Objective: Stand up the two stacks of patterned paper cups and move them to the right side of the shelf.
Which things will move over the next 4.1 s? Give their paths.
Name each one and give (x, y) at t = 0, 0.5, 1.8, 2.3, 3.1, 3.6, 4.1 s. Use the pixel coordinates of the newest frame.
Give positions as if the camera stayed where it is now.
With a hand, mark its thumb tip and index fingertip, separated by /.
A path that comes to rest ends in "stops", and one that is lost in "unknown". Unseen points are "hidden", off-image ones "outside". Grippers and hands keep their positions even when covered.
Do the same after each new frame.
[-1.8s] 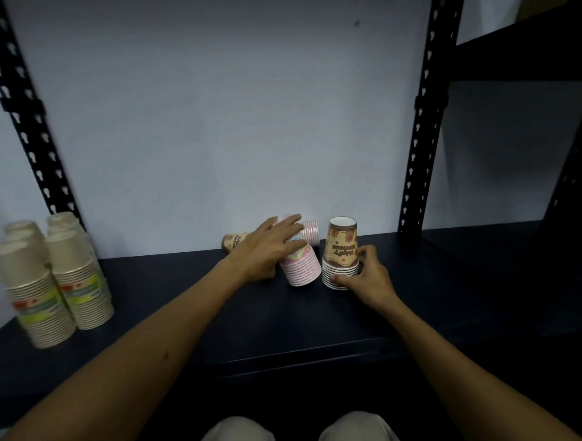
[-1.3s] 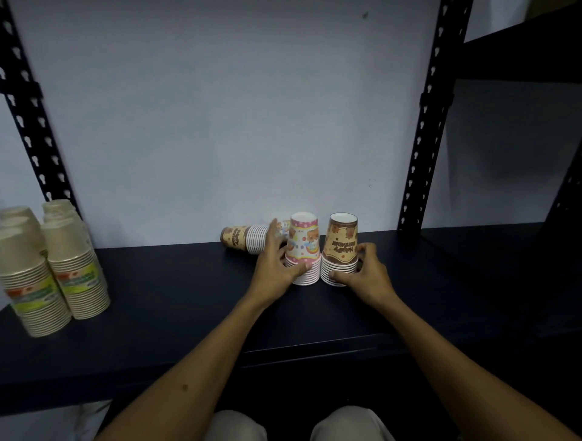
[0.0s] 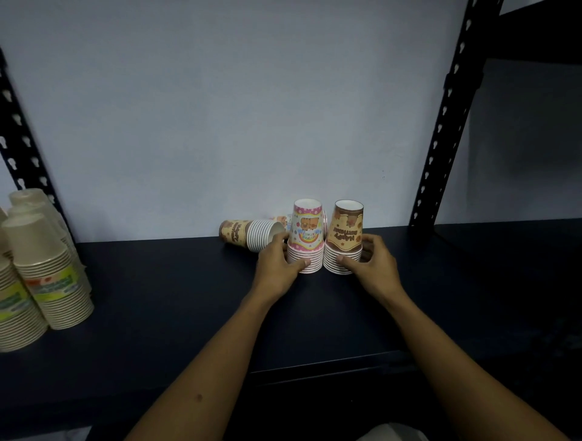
brown patterned paper cup stack: (345, 237) (344, 237) (440, 232) (442, 227) stops
pink patterned paper cup stack: (306, 236) (305, 236) (399, 227) (404, 220) stops
left hand: (309, 260)/(294, 233) (305, 259)/(294, 233) (398, 250)/(385, 229) (402, 241)/(389, 221) (401, 240)/(390, 222) (400, 240)/(390, 222) (387, 254)/(381, 240)
right hand: (338, 257)/(356, 236) (337, 258)/(355, 237) (432, 251)/(452, 232) (435, 247)/(453, 228) (437, 246)/(453, 232) (437, 246)/(452, 232) (450, 255)/(462, 246)

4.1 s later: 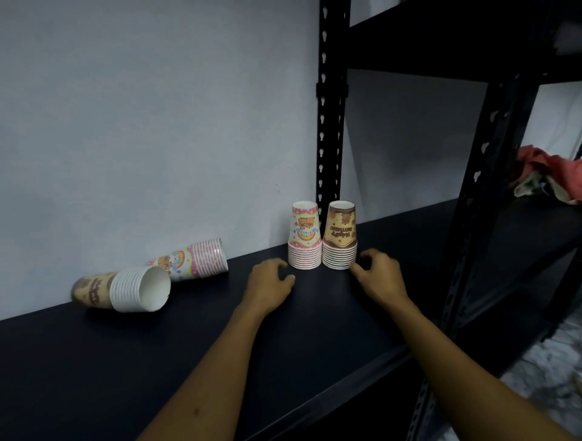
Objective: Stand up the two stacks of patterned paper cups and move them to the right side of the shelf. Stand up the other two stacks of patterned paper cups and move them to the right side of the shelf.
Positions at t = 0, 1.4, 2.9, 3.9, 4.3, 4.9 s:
brown patterned paper cup stack: (120, 289) (124, 288) (145, 278) (251, 261) (257, 247) (249, 247)
pink patterned paper cup stack: (191, 261) (200, 259) (206, 250) (201, 251) (201, 251) (208, 251)
left hand: (293, 275)/(285, 260) (100, 279)/(77, 310) (148, 287)/(134, 268) (171, 309)/(169, 291) (206, 289)/(171, 261) (207, 274)/(187, 249)
right hand: (351, 262)/(361, 250) (200, 276)/(208, 243) (203, 276)/(222, 255) (231, 281)/(261, 252) (241, 270)/(261, 242) (241, 279)/(251, 239)

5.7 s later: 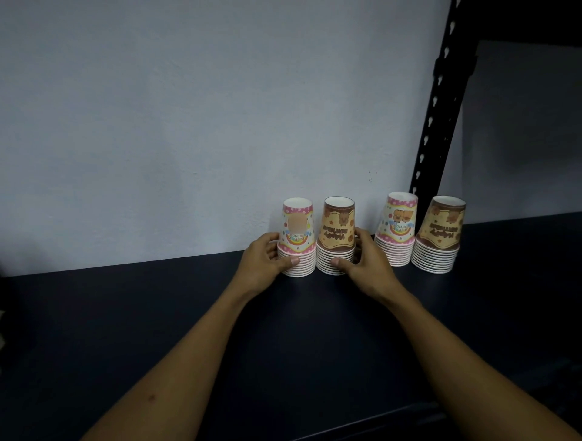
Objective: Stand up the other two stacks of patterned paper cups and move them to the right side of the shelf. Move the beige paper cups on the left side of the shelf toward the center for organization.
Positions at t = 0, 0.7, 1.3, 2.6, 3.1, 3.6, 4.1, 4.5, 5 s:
brown patterned paper cup stack: (336, 235) (390, 256) (460, 261) (448, 255) (440, 262) stops
pink patterned paper cup stack: (297, 236) (345, 255) (402, 254) (402, 249) stops
left hand: (299, 259)/(286, 234) (346, 280)/(333, 249) (403, 280)/(382, 253) (405, 284)/(382, 248) (379, 308)/(362, 286) (240, 359)/(227, 338) outside outside outside
right hand: (331, 261)/(344, 230) (385, 286)/(401, 248) (458, 293)/(479, 258) (445, 283)/(471, 256) (444, 317)/(452, 319) (285, 335)/(294, 336) outside/(20, 399) outside outside

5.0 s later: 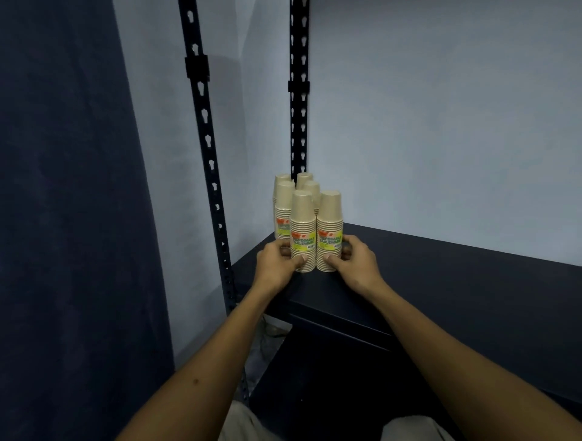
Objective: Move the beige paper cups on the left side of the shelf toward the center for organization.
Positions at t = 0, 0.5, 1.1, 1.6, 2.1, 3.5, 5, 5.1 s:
beige paper cup stack: (303, 232) (400, 232) (433, 225) (433, 226) (434, 226) (440, 191) stops
beige paper cup stack: (329, 232) (431, 235) (465, 229) (465, 230) (465, 231) (475, 194) stops
beige paper cup stack: (284, 214) (284, 214) (284, 214) (284, 214) (284, 214) (284, 214) (349, 224) (366, 226)
beige paper cup stack: (312, 191) (312, 191) (312, 191) (312, 191) (312, 191) (312, 191) (372, 232) (389, 234)
left hand: (307, 257)/(297, 243) (400, 258)/(389, 243) (429, 253)/(420, 238) (428, 260)/(419, 240) (428, 260)/(419, 240) (313, 265)/(306, 262) (345, 254)/(337, 239) (360, 256)/(352, 241)
right hand: (324, 255)/(334, 236) (422, 261)/(434, 242) (453, 255)/(467, 243) (453, 263)/(463, 243) (452, 264)/(464, 243) (354, 273)/(356, 263) (367, 259)/(375, 239) (384, 262)/(392, 242)

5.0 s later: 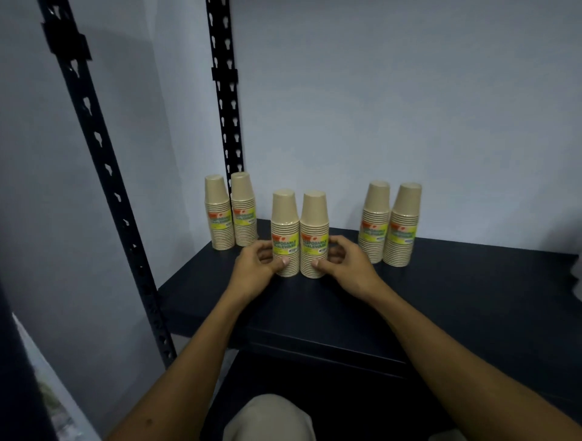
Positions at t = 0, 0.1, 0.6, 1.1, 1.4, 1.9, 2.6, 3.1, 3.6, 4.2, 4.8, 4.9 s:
beige paper cup stack: (286, 234) (303, 234) (371, 239) (377, 237) stops
beige paper cup stack: (315, 235) (332, 236) (405, 245) (410, 242) (407, 240) stops
left hand: (289, 260)/(280, 244) (305, 261)/(296, 245) (371, 268)/(363, 250) (374, 265)/(366, 250) (371, 263)/(364, 247) (375, 269)/(360, 251) (370, 269)/(363, 250) (373, 272)/(360, 255) (373, 270)/(363, 254) (363, 272)/(350, 246) (285, 286)/(275, 271) (263, 282)/(252, 268)
right hand: (312, 263)/(319, 240) (330, 265)/(336, 242) (400, 275)/(407, 251) (404, 270)/(419, 247) (401, 266)/(411, 250) (403, 272)/(411, 254) (403, 269)/(411, 253) (406, 270)/(412, 254) (408, 271)/(413, 253) (415, 276)/(430, 256) (325, 300)/(326, 290) (301, 292)/(303, 282)

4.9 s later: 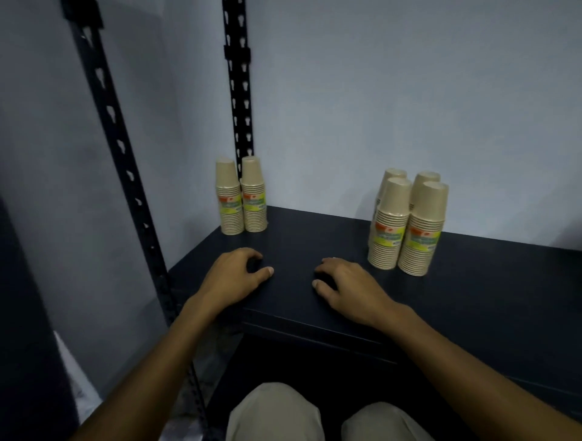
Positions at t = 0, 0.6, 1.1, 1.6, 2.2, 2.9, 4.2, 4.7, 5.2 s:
beige paper cup stack: (229, 197) (229, 197) (230, 198) (246, 212) (314, 232) (379, 241) (390, 240) (389, 240) (395, 241)
beige paper cup stack: (254, 195) (254, 195) (255, 196) (274, 211) (346, 235) (417, 248) (429, 245) stops
left hand: (273, 267)/(262, 253) (239, 227)/(213, 208) (243, 224)/(222, 203) (256, 243)/(241, 225) (320, 270)/(306, 247) (381, 282)/(370, 253) (391, 285)/(376, 253) (391, 285)/(376, 252) (375, 284)/(375, 285)
right hand: (313, 279)/(314, 269) (258, 236)/(272, 221) (256, 221)/(262, 201) (270, 238)/(277, 221) (339, 265)/(346, 243) (408, 284)/(414, 259) (423, 287)/(431, 261) (423, 288)/(431, 260) (438, 314)/(448, 299)

